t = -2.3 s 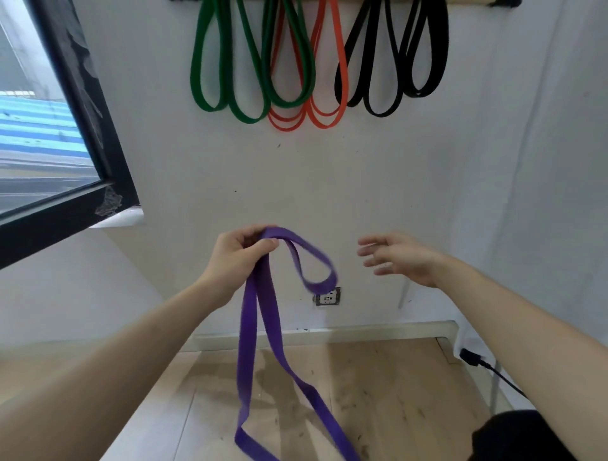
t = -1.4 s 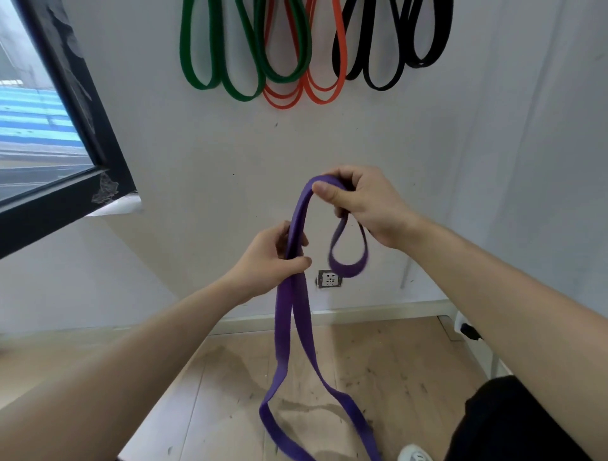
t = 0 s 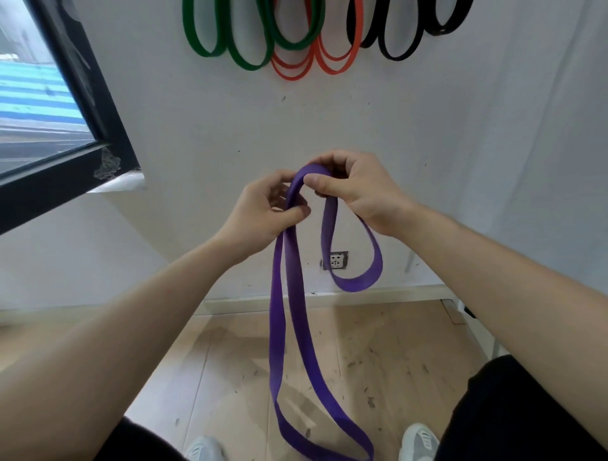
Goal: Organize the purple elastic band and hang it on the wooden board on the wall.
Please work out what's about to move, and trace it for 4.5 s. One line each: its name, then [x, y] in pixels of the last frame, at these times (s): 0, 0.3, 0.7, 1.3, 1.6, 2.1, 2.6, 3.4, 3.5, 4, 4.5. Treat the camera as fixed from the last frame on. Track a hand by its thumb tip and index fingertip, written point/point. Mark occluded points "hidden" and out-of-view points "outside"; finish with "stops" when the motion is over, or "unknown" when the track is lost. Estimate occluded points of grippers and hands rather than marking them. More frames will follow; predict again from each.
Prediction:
purple elastic band: [290, 261] [302, 282] [293, 254] [279, 227] [292, 213] [319, 200] [317, 182] [321, 176] [329, 167] [325, 206] [321, 170]
left hand: [305, 209]/[306, 184] [312, 236]/[310, 223] [301, 206]/[304, 202] [305, 187]/[306, 182] [306, 219]/[307, 202] [315, 235]/[314, 220] [313, 205]/[313, 194] [298, 237]/[300, 228] [305, 232]/[305, 223] [303, 220]/[298, 211] [307, 252]/[304, 236]
right hand: [308, 180]/[307, 170] [348, 136]/[345, 135] [366, 171]/[361, 177] [312, 189]/[310, 183] [312, 175]/[312, 172] [394, 127]/[390, 135] [349, 219]/[346, 207] [346, 151]/[346, 150] [357, 145]/[356, 147] [347, 254]/[340, 244] [327, 185]/[327, 182]

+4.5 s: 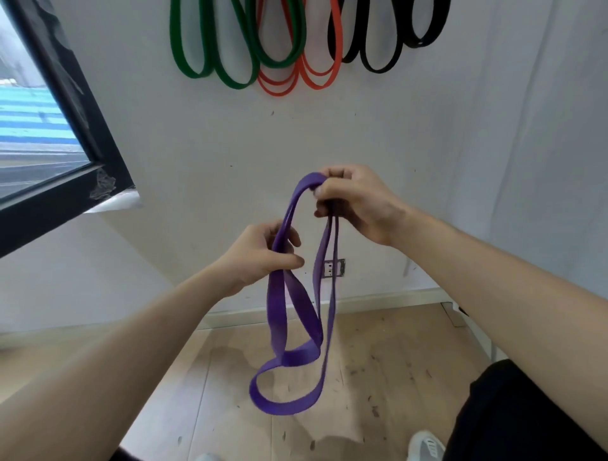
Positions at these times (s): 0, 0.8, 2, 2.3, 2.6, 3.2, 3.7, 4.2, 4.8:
purple elastic band: [309, 183] [352, 226] [332, 267] [312, 287] [337, 280] [373, 257] [384, 262] [374, 266] [332, 298]
left hand: [299, 263]/[296, 247] [287, 251]/[288, 228] [285, 251]/[281, 242] [297, 259]/[294, 244] [290, 275]/[293, 252] [282, 285]/[284, 269] [238, 248]/[256, 233] [264, 286]/[262, 264] [312, 271]/[305, 258]
right hand: [315, 198]/[315, 195] [366, 253]/[365, 244] [310, 248]/[300, 244] [292, 264]/[289, 250] [302, 233]/[303, 228] [352, 203]/[355, 188] [363, 211]/[361, 203] [348, 226]/[346, 213] [320, 272]/[311, 247]

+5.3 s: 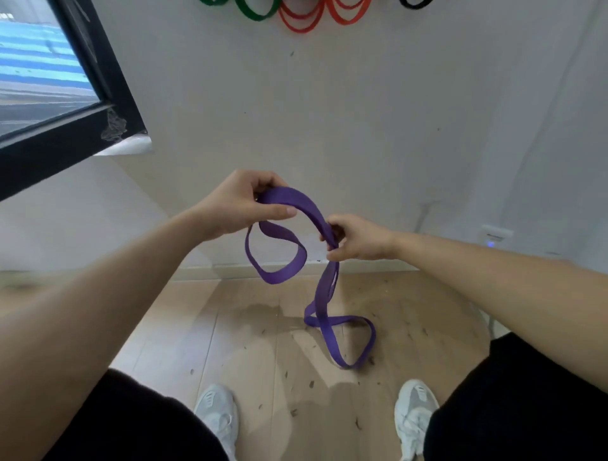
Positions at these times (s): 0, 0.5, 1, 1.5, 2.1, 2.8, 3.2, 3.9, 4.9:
purple elastic band: [330, 271] [325, 285] [325, 284] [335, 245] [325, 203] [310, 186] [318, 231] [315, 247] [335, 196]
left hand: [294, 215]/[290, 202] [288, 300]/[278, 281] [320, 270]/[320, 257] [273, 261]/[272, 247] [324, 221]/[319, 207] [323, 227]/[309, 202] [342, 262]/[333, 246] [329, 262]/[324, 249] [329, 246]/[322, 234]
right hand: [328, 257]/[327, 241] [319, 271]/[309, 251] [326, 291]/[321, 276] [343, 263]/[341, 250] [323, 218]/[322, 194] [320, 188]/[308, 170] [335, 186]/[328, 168] [338, 262]/[322, 218] [380, 160]/[377, 153]

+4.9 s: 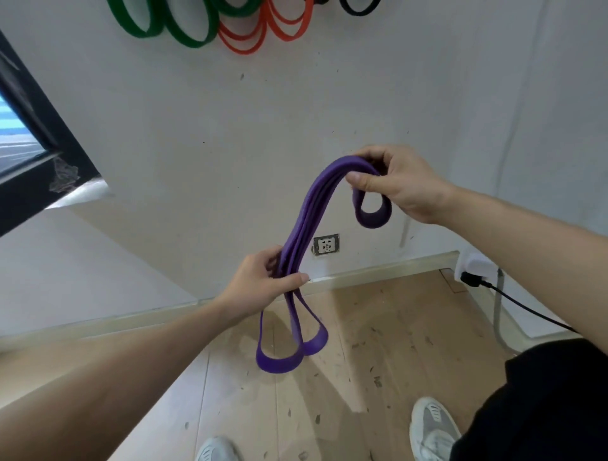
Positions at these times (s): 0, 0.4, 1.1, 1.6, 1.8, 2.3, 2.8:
purple elastic band: [306, 223] [295, 237] [315, 142] outside outside outside outside
left hand: [307, 278]/[300, 264] [301, 254]/[298, 239] [309, 160]/[295, 142] outside outside outside outside
right hand: [347, 180]/[343, 172] [357, 278]/[349, 264] [324, 156]/[320, 131] outside outside outside outside

